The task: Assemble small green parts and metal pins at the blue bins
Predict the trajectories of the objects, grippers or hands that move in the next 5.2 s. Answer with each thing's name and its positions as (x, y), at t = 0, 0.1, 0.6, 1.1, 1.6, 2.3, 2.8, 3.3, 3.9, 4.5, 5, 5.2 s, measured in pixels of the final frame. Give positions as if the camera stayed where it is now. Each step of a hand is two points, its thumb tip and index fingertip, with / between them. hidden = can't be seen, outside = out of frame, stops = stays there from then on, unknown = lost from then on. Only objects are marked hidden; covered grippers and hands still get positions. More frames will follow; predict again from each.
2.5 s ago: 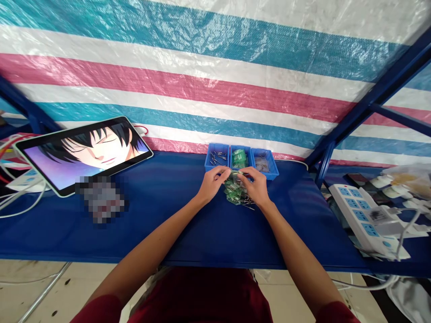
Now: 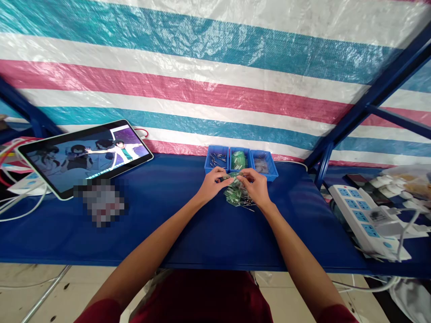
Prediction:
small bag with green part: (233, 179) (235, 175) (233, 178) (231, 180) (239, 161) (237, 159) hidden hidden hidden hidden hidden hidden
small bag with green part: hidden hidden hidden hidden hidden (225, 181) (221, 181) (229, 177) (237, 176) (231, 174) (235, 178) (231, 179)
left hand: (234, 179)/(230, 181) (234, 180)/(230, 183) (230, 173)/(229, 176) (230, 171)/(227, 177) (220, 173)/(220, 180) (221, 178)/(221, 179) (217, 176)/(216, 179) (227, 174)/(224, 173) (234, 183)/(232, 166) (229, 173)/(227, 179) (232, 178)/(230, 172) (230, 174)/(225, 170)
right hand: (237, 176)/(238, 175) (240, 174)/(240, 170) (238, 176)/(236, 176) (237, 179)/(234, 178) (252, 165)/(251, 162) (231, 177)/(231, 164) (232, 168)/(231, 169) (233, 179)/(235, 180) (240, 174)/(242, 171) (237, 181)/(231, 168) (241, 175)/(238, 171) (236, 182)/(231, 178)

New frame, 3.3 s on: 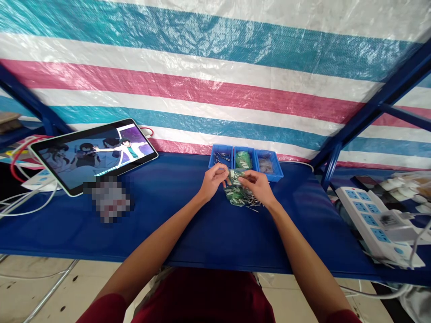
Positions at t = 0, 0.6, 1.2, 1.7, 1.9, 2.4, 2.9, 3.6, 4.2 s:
small bag with green part: (234, 177) (241, 176) (235, 174) (239, 178) (236, 178) (243, 160) (243, 160) hidden hidden
left hand: (231, 173)/(228, 173) (238, 183)/(237, 166) (233, 172)/(231, 179) (236, 178)/(234, 171) (235, 174)/(230, 169) (223, 175)/(222, 181) (229, 184)/(224, 183) (238, 182)/(236, 184) (236, 179)/(235, 176)
right hand: (238, 179)/(239, 179) (244, 174)/(247, 171) (241, 181)/(236, 168) (245, 175)/(242, 170) (241, 182)/(236, 178) (250, 167)/(248, 165) (240, 172)/(239, 168) (248, 174)/(245, 174) (239, 180)/(238, 178)

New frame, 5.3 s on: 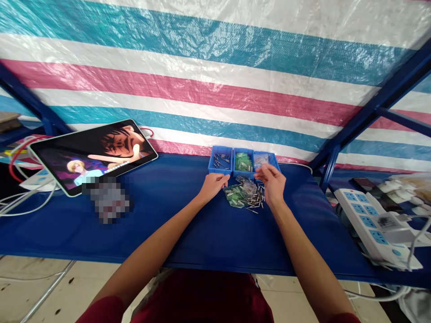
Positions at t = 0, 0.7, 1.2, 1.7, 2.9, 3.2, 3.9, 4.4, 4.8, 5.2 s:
small clear plastic bag: hidden (246, 183) (238, 178) (237, 178) (259, 163) (259, 163) (264, 162) (265, 164) hidden hidden
small bag with green part: hidden hidden hidden hidden hidden (233, 189) (232, 185) (239, 178) stops
left hand: (230, 175)/(226, 188) (240, 183)/(241, 180) (238, 182)/(237, 172) (234, 175)/(233, 170) (232, 196)/(226, 189) (230, 196)/(224, 192) (232, 184)/(226, 183) (238, 181)/(235, 175) (235, 177)/(231, 168) (238, 180)/(236, 182)
right hand: (262, 166)/(261, 167) (253, 175)/(250, 179) (241, 180)/(243, 176) (243, 179)/(240, 178) (270, 167)/(276, 157) (262, 171)/(260, 163) (259, 170)/(257, 165) (239, 180)/(244, 176) (244, 178)/(240, 170) (241, 180)/(244, 175)

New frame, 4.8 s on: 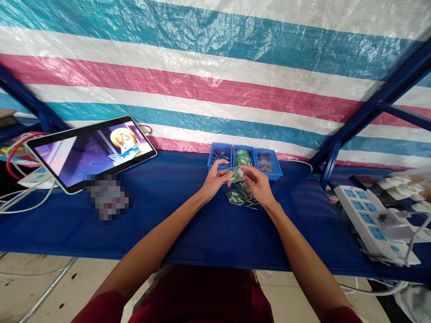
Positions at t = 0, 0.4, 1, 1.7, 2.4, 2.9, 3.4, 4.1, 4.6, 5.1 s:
small bag with green part: (236, 175) (238, 176) (238, 176) (237, 179) (246, 165) (242, 161) (241, 159) (243, 159) hidden hidden
left hand: (235, 174)/(230, 165) (238, 177)/(235, 179) (239, 179)/(235, 179) (236, 174)/(232, 173) (235, 178)/(234, 183) (233, 176)/(233, 181) (235, 183)/(233, 181) (240, 204)/(246, 186) (234, 200)/(240, 183) (234, 200)/(239, 183)
right hand: (243, 175)/(239, 167) (240, 177)/(243, 172) (242, 174)/(243, 174) (246, 174)/(241, 170) (252, 163)/(252, 169) (244, 163)/(240, 162) (248, 163)/(243, 161) (243, 198)/(249, 181) (236, 212)/(246, 184) (240, 201)/(244, 181)

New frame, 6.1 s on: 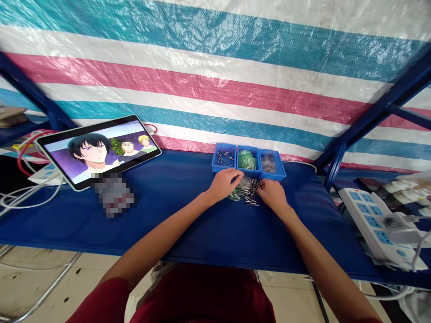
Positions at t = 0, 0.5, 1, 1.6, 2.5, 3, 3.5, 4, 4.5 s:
metal pin: hidden (257, 183) (247, 170) (241, 174) (240, 177) (228, 156) hidden hidden hidden
left hand: (241, 176)/(244, 178) (240, 176)/(243, 178) (241, 173)/(243, 168) (238, 174)/(238, 174) (238, 175)/(236, 184) (226, 152)/(224, 148) (230, 179)/(228, 179) (238, 180)/(239, 181) (239, 178)/(242, 177)
right hand: (261, 187)/(259, 186) (261, 184)/(260, 186) (253, 172)/(251, 176) (245, 173)/(245, 179) (245, 177)/(245, 180) (256, 171)/(254, 176) (252, 177)/(251, 181) (245, 178)/(241, 180) (249, 172)/(245, 172)

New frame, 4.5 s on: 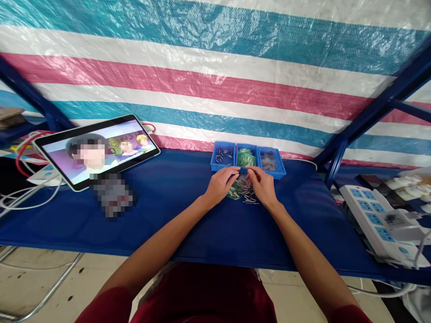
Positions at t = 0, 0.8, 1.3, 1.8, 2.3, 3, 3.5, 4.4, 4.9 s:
metal pin: (243, 170) (242, 175) (234, 156) hidden hidden hidden hidden hidden hidden
metal pin: hidden hidden hidden hidden (253, 182) (241, 178) (241, 174) (243, 172) (242, 176)
left hand: (239, 176)/(241, 175) (238, 178)/(242, 176) (232, 158)/(234, 157) (232, 177)/(236, 178) (232, 178)/(236, 179) (239, 180)/(239, 180) (240, 176)/(239, 174) (240, 179)/(240, 173) (240, 177)/(238, 176)
right hand: (248, 171)/(244, 170) (244, 175)/(245, 181) (253, 170)/(253, 178) (253, 183)/(256, 185) (256, 179)/(256, 181) (241, 180)/(240, 181) (243, 175)/(243, 178) (247, 173)/(245, 176) (244, 176)/(244, 181)

